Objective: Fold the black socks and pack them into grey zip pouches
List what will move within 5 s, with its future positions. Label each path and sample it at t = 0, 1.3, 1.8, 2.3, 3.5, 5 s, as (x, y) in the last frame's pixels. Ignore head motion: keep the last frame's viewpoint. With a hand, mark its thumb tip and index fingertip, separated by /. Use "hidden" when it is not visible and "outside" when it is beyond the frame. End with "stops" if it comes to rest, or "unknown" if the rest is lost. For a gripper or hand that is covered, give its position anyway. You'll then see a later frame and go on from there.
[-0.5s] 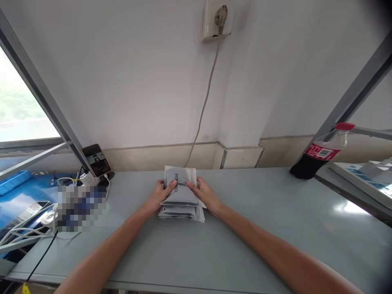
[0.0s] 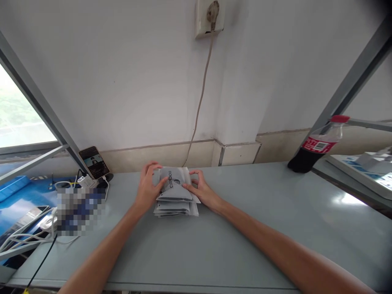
left hand: (168, 177)/(162, 170) (168, 179)/(161, 168) (165, 176)/(157, 169) (157, 175)/(156, 171) (156, 175)/(161, 175) (162, 174)/(158, 170)
right hand: (184, 182)/(188, 173) (184, 184)/(185, 172) (181, 181)/(186, 172) (182, 184)/(180, 177) (180, 186)/(182, 174) (184, 183)/(186, 176)

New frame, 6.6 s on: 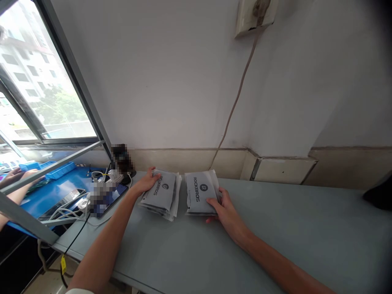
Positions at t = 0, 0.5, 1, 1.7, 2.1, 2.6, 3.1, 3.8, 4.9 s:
grey zip pouch: (202, 193) (188, 193) stops
grey zip pouch: (162, 192) (158, 195) (171, 200) (214, 194) (226, 194) (220, 197) (223, 200) (224, 202) (226, 254)
left hand: (162, 173)/(156, 168) (168, 178)/(157, 169) (175, 181)/(172, 172) (188, 190)/(190, 182) (191, 199)/(194, 194) (194, 200)/(189, 198) (182, 187)/(183, 183) (180, 188)/(178, 181) (213, 208)/(205, 216)
right hand: (206, 196)/(211, 187) (202, 197)/(205, 188) (201, 199)/(195, 201) (226, 181)/(223, 175) (238, 183)/(237, 178) (230, 187)/(229, 183) (234, 186)/(233, 184) (232, 189)/(231, 187) (211, 204)/(215, 217)

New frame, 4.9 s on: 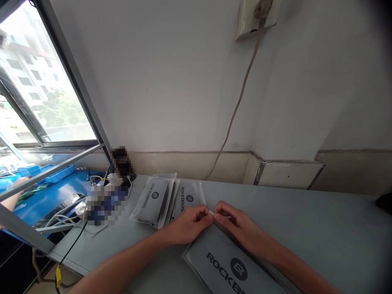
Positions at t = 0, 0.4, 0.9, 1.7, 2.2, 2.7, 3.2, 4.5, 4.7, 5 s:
grey zip pouch: (232, 268) (213, 249) (190, 215) (213, 212) (213, 205) (218, 206) (207, 227) stops
black sock: hidden hidden hidden (216, 214) (223, 207) (228, 203) (233, 198) (233, 218) (230, 220) (237, 226)
left hand: (217, 216)/(208, 225) (199, 196)/(195, 207) (177, 176)/(175, 186) (192, 185)/(186, 174) (200, 194)/(200, 195) (208, 205)/(199, 185) (205, 211)/(208, 207) (198, 212)/(205, 198) (200, 211)/(206, 198) (196, 203)/(201, 203)
right hand: (214, 212)/(219, 226) (217, 212)/(227, 225) (223, 206)/(227, 217) (219, 210)/(210, 206) (225, 199)/(220, 195) unknown

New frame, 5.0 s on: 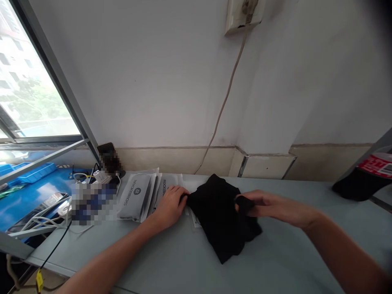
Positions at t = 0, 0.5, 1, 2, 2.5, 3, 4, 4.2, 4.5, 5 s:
grey zip pouch: (195, 220) (195, 220) (205, 219) (202, 223) (201, 220) (205, 219) (199, 200) (198, 196) stops
grey zip pouch: (135, 196) (135, 196) (135, 196) (135, 196) (135, 196) (135, 196) (138, 200) (139, 202) (160, 203) (208, 246)
black sock: (222, 216) (235, 205) (255, 212) (272, 225) (290, 232) (294, 230) (312, 219) stops
left hand: (185, 197)/(189, 196) (200, 209)/(204, 205) (198, 213)/(198, 210) (201, 215)/(195, 209) (202, 214)/(197, 207) (201, 215)/(201, 200) (144, 177)/(134, 175) (145, 176)/(138, 174) (162, 171)/(157, 174) (199, 207)/(195, 211)

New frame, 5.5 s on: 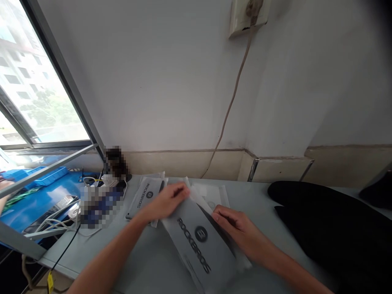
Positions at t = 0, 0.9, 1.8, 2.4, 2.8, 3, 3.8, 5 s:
grey zip pouch: (201, 241) (211, 253) (208, 244) (227, 188) (199, 193) (208, 208) (225, 234) (231, 236)
black sock: hidden hidden (212, 246) (243, 188) (265, 186) (254, 188) (240, 197) (235, 198)
left hand: (191, 190)/(183, 200) (201, 199)/(194, 212) (195, 190)/(194, 198) (191, 184)/(193, 187) (185, 181)/(185, 189) (194, 191)/(186, 177) (209, 224)/(216, 217) (204, 222)/(215, 228)
right hand: (212, 213)/(224, 230) (214, 213)/(208, 216) (211, 235)/(203, 232) (242, 187)/(237, 176) (267, 181)/(271, 173) (264, 181)/(264, 172) (249, 189)/(249, 182) (245, 190)/(243, 183)

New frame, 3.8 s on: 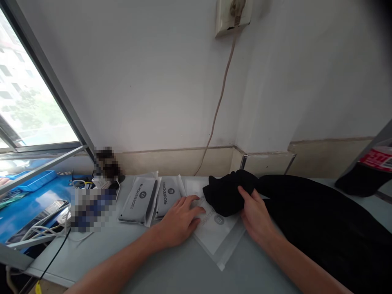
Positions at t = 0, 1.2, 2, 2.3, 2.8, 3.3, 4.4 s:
grey zip pouch: (216, 229) (220, 231) (205, 206) (203, 210) (202, 190) stops
black sock: (230, 193) (225, 194) (236, 188) (227, 193) (209, 222) (226, 210) (238, 218)
left hand: (200, 221)/(207, 213) (195, 219)/(206, 224) (194, 214)/(195, 208) (198, 220)/(198, 205) (187, 207)/(191, 202) (190, 212)/(193, 200) (199, 221)/(203, 223)
right hand: (237, 184)/(238, 177) (233, 185)/(232, 179) (246, 181)/(246, 173) (237, 183)/(234, 175) (208, 222)/(216, 223) (249, 185)/(249, 189) (253, 182)/(255, 179)

